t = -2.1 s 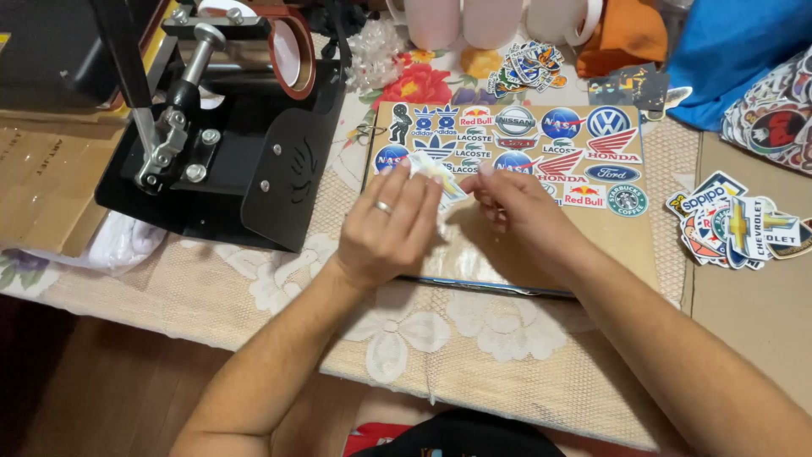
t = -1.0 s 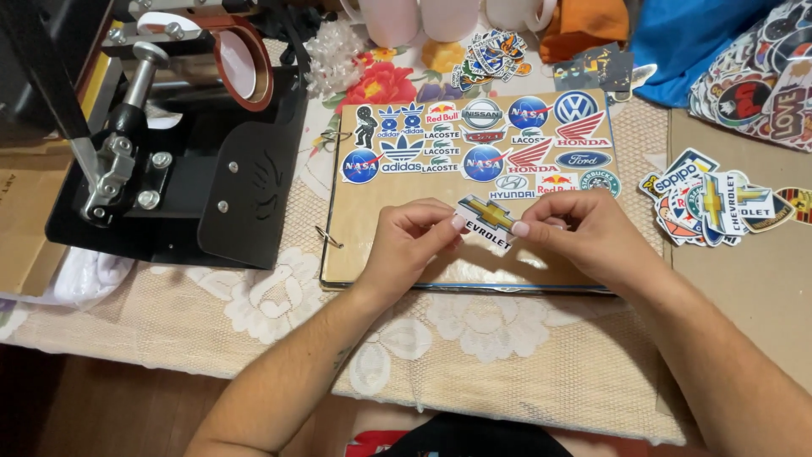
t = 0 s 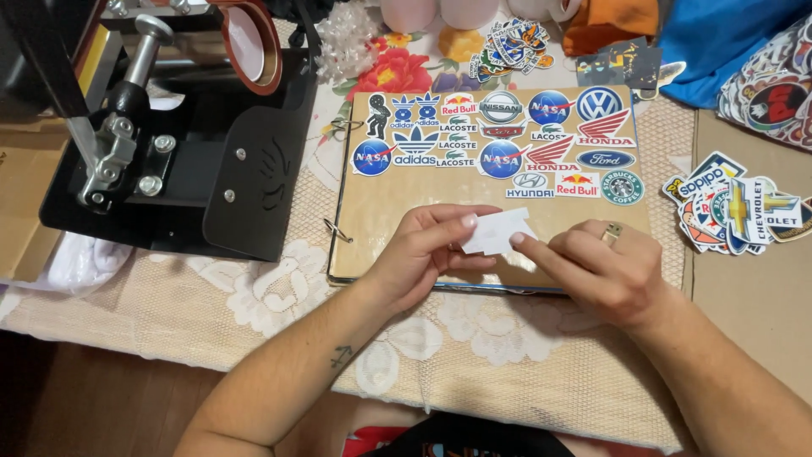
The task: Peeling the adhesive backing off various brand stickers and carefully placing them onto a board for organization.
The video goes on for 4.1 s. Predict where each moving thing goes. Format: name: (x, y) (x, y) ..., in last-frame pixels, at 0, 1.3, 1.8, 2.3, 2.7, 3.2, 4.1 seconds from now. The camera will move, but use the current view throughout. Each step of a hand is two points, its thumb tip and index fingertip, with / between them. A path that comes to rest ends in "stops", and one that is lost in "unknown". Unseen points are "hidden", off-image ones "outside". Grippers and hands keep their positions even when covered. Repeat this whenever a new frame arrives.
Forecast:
Chevrolet logo sticker: (497, 232) (497, 230) (498, 217) (512, 221) (509, 222) (481, 210) (770, 205)
left hand: (477, 220)/(498, 212) (485, 235)/(499, 213) (479, 224)/(492, 199) (497, 236)/(515, 206) (493, 231)/(504, 223) (472, 209)/(482, 203) (500, 245)/(509, 240)
right hand: (547, 240)/(514, 238) (512, 239)/(510, 234) (511, 244)/(521, 231) (506, 241)/(509, 240) (496, 247)/(490, 249) (527, 229)/(503, 231) (744, 207)/(797, 181)

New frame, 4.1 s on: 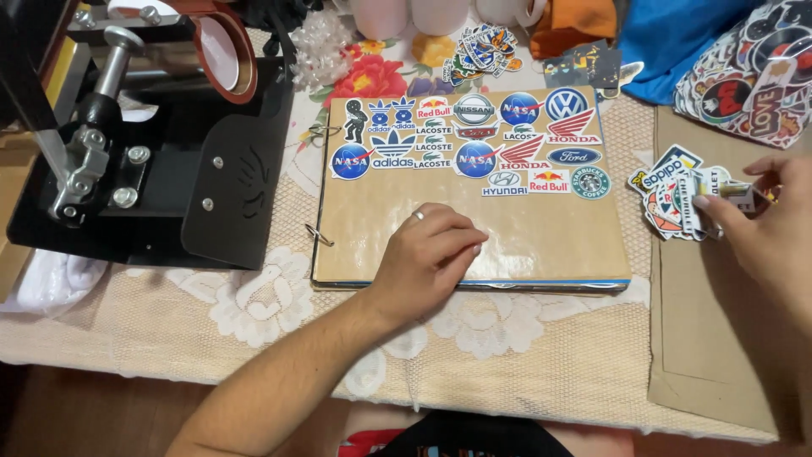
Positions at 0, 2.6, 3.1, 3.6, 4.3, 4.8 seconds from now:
Chevrolet logo sticker: (726, 194) (690, 208) stops
right hand: (705, 197)/(751, 171) (525, 217)/(450, 204) (519, 221)/(449, 210) (462, 291)/(432, 266) (506, 200)/(498, 176) (496, 204)/(494, 178)

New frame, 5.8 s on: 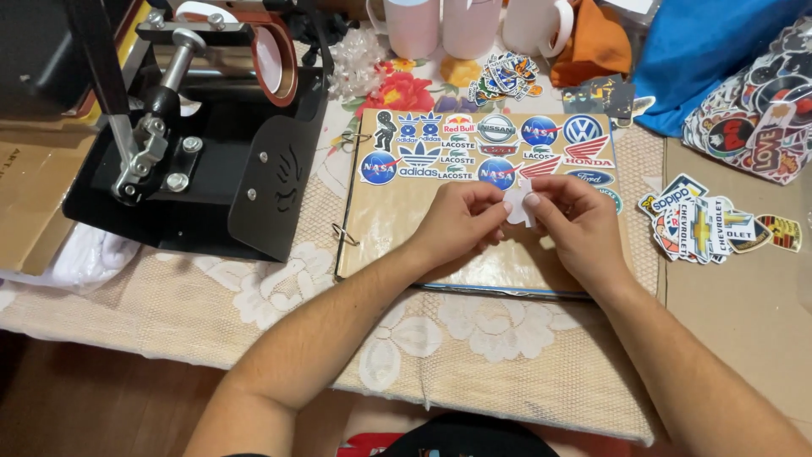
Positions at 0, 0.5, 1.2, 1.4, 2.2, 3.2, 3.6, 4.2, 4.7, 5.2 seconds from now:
left hand: (511, 210)/(518, 213) (510, 199)/(516, 204) (512, 205)/(518, 203) (511, 203)/(517, 205) (510, 202)/(515, 203) (500, 194)/(506, 199) (492, 187)/(500, 196) (493, 185)/(501, 194) (524, 223)/(513, 176) (515, 206)/(503, 167)
right hand: (530, 198)/(532, 182) (524, 211)/(530, 192) (520, 203)/(521, 203) (520, 202)/(525, 206) (513, 206)/(518, 207) (513, 203)/(511, 203) (519, 208)/(518, 210) (528, 209)/(553, 163) (526, 209)/(556, 166) (537, 201)/(563, 166)

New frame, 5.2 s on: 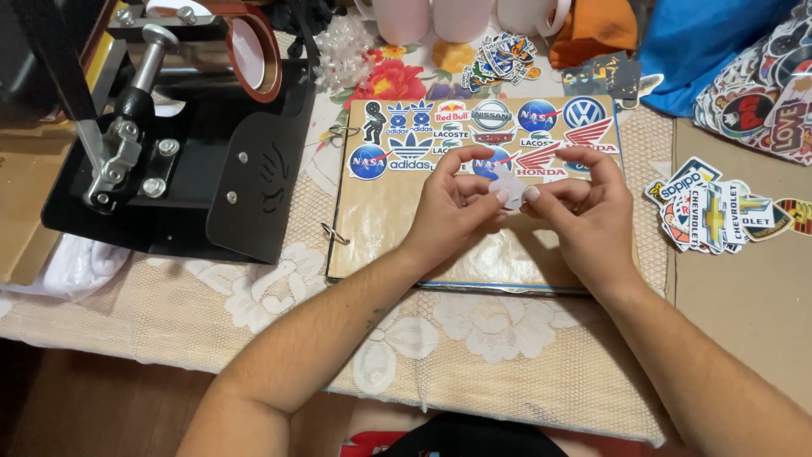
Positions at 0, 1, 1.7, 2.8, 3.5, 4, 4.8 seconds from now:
Hyundai logo sticker: (509, 190) (510, 190) (524, 181) hidden (708, 205) stops
left hand: (508, 198)/(496, 157) (509, 202)/(511, 197) (506, 197)/(509, 187) (494, 184)/(492, 157) (530, 245)/(527, 165) (530, 242)/(526, 168) (528, 244)/(532, 190)
right hand: (532, 193)/(560, 154) (521, 200)/(529, 179) (533, 194)/(570, 159) (725, 172)/(740, 147) (545, 209)/(561, 145) (547, 217)/(563, 139) (554, 199)/(556, 151)

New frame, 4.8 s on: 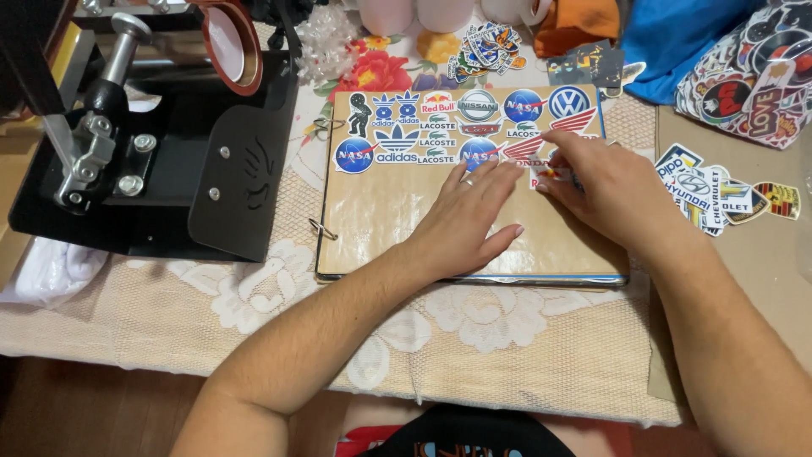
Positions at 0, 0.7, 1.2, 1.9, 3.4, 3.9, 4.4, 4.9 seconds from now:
Red Bull logo sticker: (543, 180) (552, 178) (550, 178) (553, 176) (514, 188) (509, 181) (507, 173) (506, 172)
left hand: (520, 231)/(522, 177) (525, 237)/(532, 188) (527, 236)/(532, 188) (527, 235)/(529, 178) (505, 178)/(509, 203) (503, 180)/(510, 184) (499, 170)/(505, 186) (490, 165)/(497, 185)
right hand: (544, 185)/(545, 137) (573, 174)/(570, 125) (565, 183)/(566, 126) (575, 162)/(617, 99) (525, 186)/(558, 147) (516, 191)/(536, 156) (522, 188)/(541, 163) (539, 189)/(562, 158)

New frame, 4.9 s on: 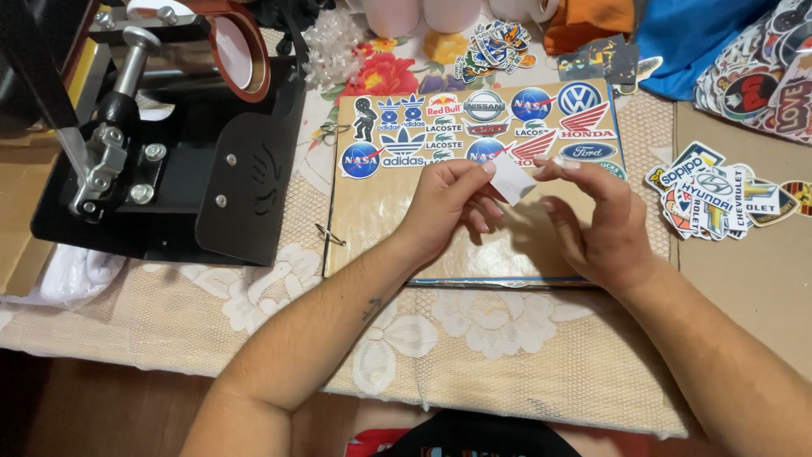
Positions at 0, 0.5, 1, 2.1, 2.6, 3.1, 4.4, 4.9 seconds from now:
Red Bull logo sticker: (510, 178) (531, 175) (741, 187) (700, 187) (700, 187) (700, 187) hidden hidden
left hand: (494, 170)/(502, 190) (504, 172)/(517, 174) (507, 184)/(522, 169) (525, 208)/(523, 180) (515, 200)/(531, 177) (502, 187)/(524, 176) (305, 31)/(323, 24) (296, 25)/(312, 24)
right hand: (544, 195)/(567, 163) (566, 183)/(590, 139) (774, 164)/outside (524, 204)/(518, 191) (546, 210)/(508, 198) (550, 197)/(521, 199) (652, 130)/(639, 123) (606, 158)/(608, 152)

